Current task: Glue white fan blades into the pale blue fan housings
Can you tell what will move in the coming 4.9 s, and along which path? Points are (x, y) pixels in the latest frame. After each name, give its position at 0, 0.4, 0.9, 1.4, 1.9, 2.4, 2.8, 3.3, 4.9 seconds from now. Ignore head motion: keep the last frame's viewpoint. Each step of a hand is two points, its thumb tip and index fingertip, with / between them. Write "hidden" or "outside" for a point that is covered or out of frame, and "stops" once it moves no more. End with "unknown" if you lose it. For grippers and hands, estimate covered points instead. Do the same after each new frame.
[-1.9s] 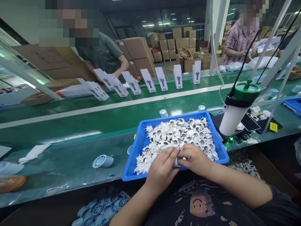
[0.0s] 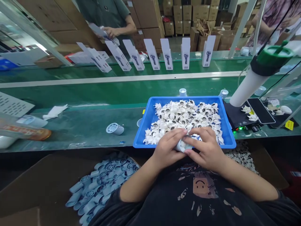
pale blue fan housing: (183, 144) (182, 148) (186, 152) (191, 150) (188, 149) (181, 144) (180, 146) (178, 142) (177, 89)
white fan blade: hidden hidden hidden hidden hidden (188, 144) (186, 147) (178, 141) hidden
left hand: (190, 151)/(189, 132) (181, 158)/(185, 136) (193, 161)/(195, 144) (200, 159)/(197, 152) (194, 154)/(192, 144) (178, 139)/(180, 137) (177, 142)/(178, 138) (170, 136)/(177, 136) (181, 89)/(178, 85)
right hand: (188, 151)/(183, 142) (188, 148)/(184, 147) (189, 153)/(190, 155) (192, 151)/(193, 155) (194, 152)/(193, 155) (190, 173)/(186, 150) (193, 169)/(184, 147) (201, 166)/(185, 149) (220, 159)/(212, 155)

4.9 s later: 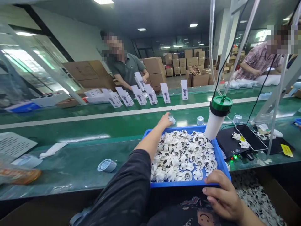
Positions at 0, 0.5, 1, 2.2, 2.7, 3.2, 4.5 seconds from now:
pale blue fan housing: (172, 120) (191, 123) stops
pale blue fan housing: (107, 166) (106, 163) (104, 161) (195, 190) (197, 189) (144, 164) (166, 181)
white glue dispenser with green cap: (217, 118) (217, 118) (226, 128) (215, 138) (216, 134) (238, 139) (238, 139)
left hand: (175, 120)/(173, 116) (148, 139)/(151, 129) (116, 157)/(106, 157) (209, 199)/(203, 179) (211, 206)/(207, 175) (150, 167)/(150, 156) (178, 189)/(174, 166)
right hand: (212, 198)/(204, 194) (230, 185)/(224, 184) (232, 130)/(230, 120) (211, 153)/(194, 146) (207, 145)/(195, 143) (187, 173)/(184, 170) (173, 179)/(170, 177)

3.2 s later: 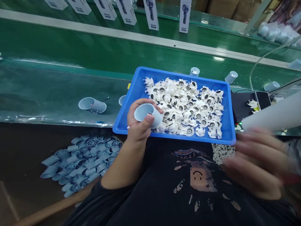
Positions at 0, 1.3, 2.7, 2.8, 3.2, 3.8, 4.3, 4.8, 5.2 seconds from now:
pale blue fan housing: (148, 116) (172, 137) (134, 64) (135, 59) (148, 62) stops
pale blue fan housing: (122, 100) (122, 100) (122, 100) (122, 100) (122, 100) (121, 87) (190, 138) (203, 150) (204, 149)
white glue dispenser with green cap: (277, 116) (277, 116) (277, 116) (277, 116) (277, 116) (277, 116) (299, 104) (291, 109) (279, 107)
left hand: (153, 118)/(150, 104) (183, 145)/(183, 123) (144, 65)/(139, 61) (146, 66)/(142, 63) (118, 90)/(123, 79) (132, 95)/(119, 80) (190, 150)/(199, 129) (217, 164)/(213, 144) (217, 163)/(213, 143)
right hand: (198, 134)/(194, 129) (180, 136)/(177, 132) (212, 148)/(206, 147) (215, 147)/(210, 146) (211, 144)/(206, 145) (239, 134)/(252, 119) outside/(279, 84) unknown

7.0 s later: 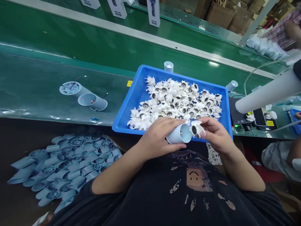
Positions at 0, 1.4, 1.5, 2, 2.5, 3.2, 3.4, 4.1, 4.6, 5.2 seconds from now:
pale blue fan housing: (179, 134) (158, 45) (157, 48) (185, 73) stops
pale blue fan housing: (93, 102) (93, 102) (93, 102) (93, 102) (98, 102) (199, 144) (203, 148) (217, 157) (213, 156) (167, 116)
white glue dispenser with green cap: (273, 91) (273, 91) (273, 91) (273, 91) (267, 98) (280, 101) outside outside (294, 111) (288, 101)
left hand: (186, 147)/(187, 124) (144, 65)/(138, 54) (145, 64)/(139, 55) (118, 70)/(108, 58) (107, 107)/(106, 95) (176, 152)/(180, 127) (194, 153)/(204, 140) (217, 159)/(214, 152) (213, 161)/(215, 146) (175, 121)/(167, 107)
right hand: (197, 133)/(194, 126) (219, 149)/(214, 149) (216, 152)/(210, 152) (275, 150)/outside (259, 117)/(278, 100) (265, 118)/(263, 97) outside/(268, 108) outside/(258, 114) outside/(273, 105) (208, 132)/(203, 129)

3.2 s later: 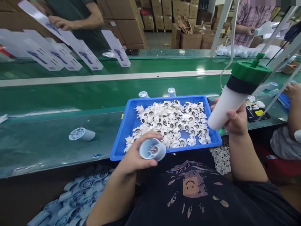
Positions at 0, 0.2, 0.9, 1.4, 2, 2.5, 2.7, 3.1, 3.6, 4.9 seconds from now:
pale blue fan housing: (152, 149) (179, 153) (194, 158) (195, 158) (148, 134) (146, 132) (140, 135) (168, 153) (174, 153) (127, 96)
white glue dispenser with green cap: (234, 94) (241, 95) (226, 104) (224, 103) (235, 93) stops
white fan blade: hidden hidden hidden hidden (188, 139) (191, 139) (189, 134) (187, 143) (178, 143) hidden
left hand: (159, 164)/(160, 141) (183, 160)/(188, 146) (201, 160)/(197, 155) (201, 163)/(200, 148) (161, 137)/(153, 125) (156, 135)/(148, 121) (155, 138)/(143, 123) (177, 161)/(174, 139) (181, 156)/(181, 143) (133, 93)/(129, 92)
right hand: (226, 111)/(225, 94) (238, 113)/(219, 104) (231, 123)/(204, 112) (229, 122)/(211, 103) (193, 137)/(188, 136) (193, 140)/(191, 139) (190, 136)/(188, 135) (186, 143)/(183, 141) (173, 155)/(173, 153) (207, 151)/(203, 152)

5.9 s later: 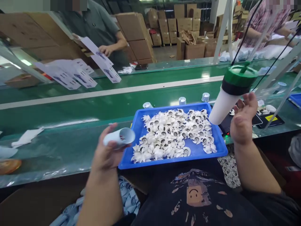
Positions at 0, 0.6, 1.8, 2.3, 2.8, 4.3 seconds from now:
pale blue fan housing: (119, 137) (181, 164) (193, 167) (195, 167) (130, 148) (170, 161)
white glue dispenser with green cap: (230, 94) (234, 114) hidden (216, 123) (216, 118) (216, 118)
left hand: (114, 139)/(117, 127) (183, 177)/(188, 154) (207, 180)/(201, 159) (202, 185)/(201, 158) (126, 150)/(130, 137) (175, 166)/(173, 152)
right hand: (237, 118)/(249, 92) (242, 131)/(221, 100) unknown

